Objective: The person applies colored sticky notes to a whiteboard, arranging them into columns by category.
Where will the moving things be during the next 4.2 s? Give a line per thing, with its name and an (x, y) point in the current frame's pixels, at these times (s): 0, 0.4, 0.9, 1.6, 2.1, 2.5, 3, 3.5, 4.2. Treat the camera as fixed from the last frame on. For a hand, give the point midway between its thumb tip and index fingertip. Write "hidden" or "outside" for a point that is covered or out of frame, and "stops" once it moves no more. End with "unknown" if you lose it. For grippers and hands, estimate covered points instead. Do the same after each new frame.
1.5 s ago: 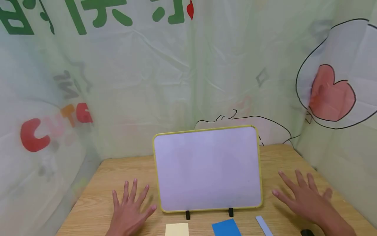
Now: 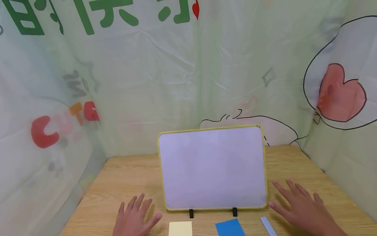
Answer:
left hand: (165, 206) (167, 211) (179, 217) (226, 231) (253, 234) (265, 233) (266, 235) outside outside
right hand: (280, 191) (278, 192) (275, 198) (275, 214) (272, 219) (273, 223) (275, 225) (271, 223) (272, 218)

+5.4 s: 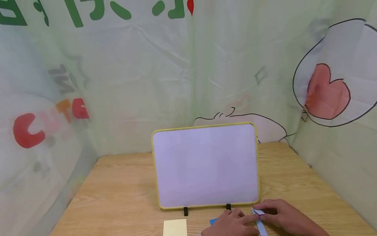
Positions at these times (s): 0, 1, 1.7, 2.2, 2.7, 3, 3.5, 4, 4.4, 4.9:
light blue sticky note strip: (259, 212) (257, 207) (260, 206) (260, 206) (259, 205) (260, 204) (265, 197) (266, 192) (266, 183) (262, 163)
right hand: (264, 211) (268, 205) (272, 205) (273, 205) (271, 201) (273, 199) (276, 194) (277, 190) (276, 181) (272, 162)

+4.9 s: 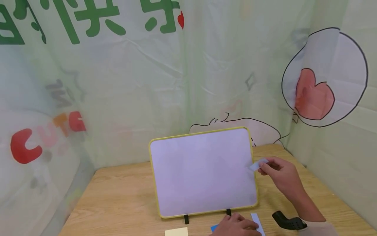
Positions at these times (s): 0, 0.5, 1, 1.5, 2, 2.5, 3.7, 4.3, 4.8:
light blue sticky note strip: (257, 165) (253, 149) (248, 139) (243, 138) (241, 140) (243, 138) (238, 144) stops
left hand: outside outside outside outside outside (258, 235) (243, 155) (246, 151) (244, 154)
right hand: (268, 163) (263, 148) (260, 141) (255, 142) (253, 143) (256, 141) (249, 146) (251, 147) (254, 145)

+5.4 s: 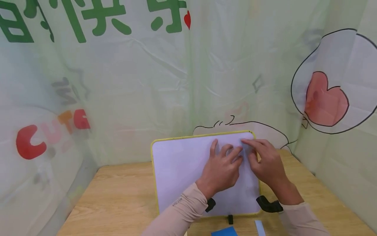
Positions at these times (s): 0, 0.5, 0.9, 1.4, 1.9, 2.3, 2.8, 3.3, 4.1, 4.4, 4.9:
right hand: (256, 146) (257, 146) (254, 145) (258, 145) (252, 137) (251, 135) (249, 135) (254, 141) (254, 144) stops

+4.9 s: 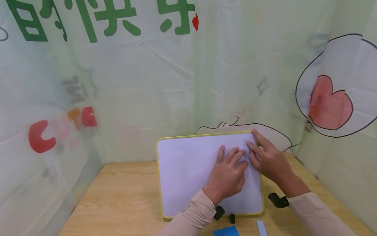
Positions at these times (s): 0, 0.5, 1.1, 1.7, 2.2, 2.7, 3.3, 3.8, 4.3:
left hand: (253, 167) (252, 173) (255, 193) (259, 209) (263, 218) (266, 226) (267, 233) outside outside
right hand: (257, 146) (259, 150) (263, 160) (267, 177) (270, 191) (269, 208) (268, 227) (267, 231) (269, 233)

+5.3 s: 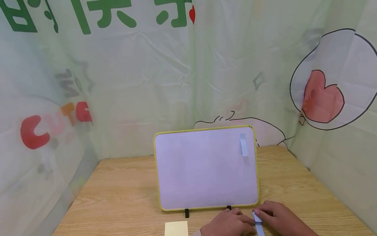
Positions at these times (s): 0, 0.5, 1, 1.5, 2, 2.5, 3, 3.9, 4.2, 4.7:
light blue sticky note strip: (258, 220) (258, 218) (259, 215) (258, 209) (258, 208) (258, 209) (259, 209) (261, 207) (262, 206) (264, 203)
left hand: outside outside outside outside outside outside (264, 234) outside stops
right hand: (263, 213) (261, 211) (266, 214) (266, 209) (266, 205) (266, 204) (266, 204) (271, 204) (272, 203) (273, 201)

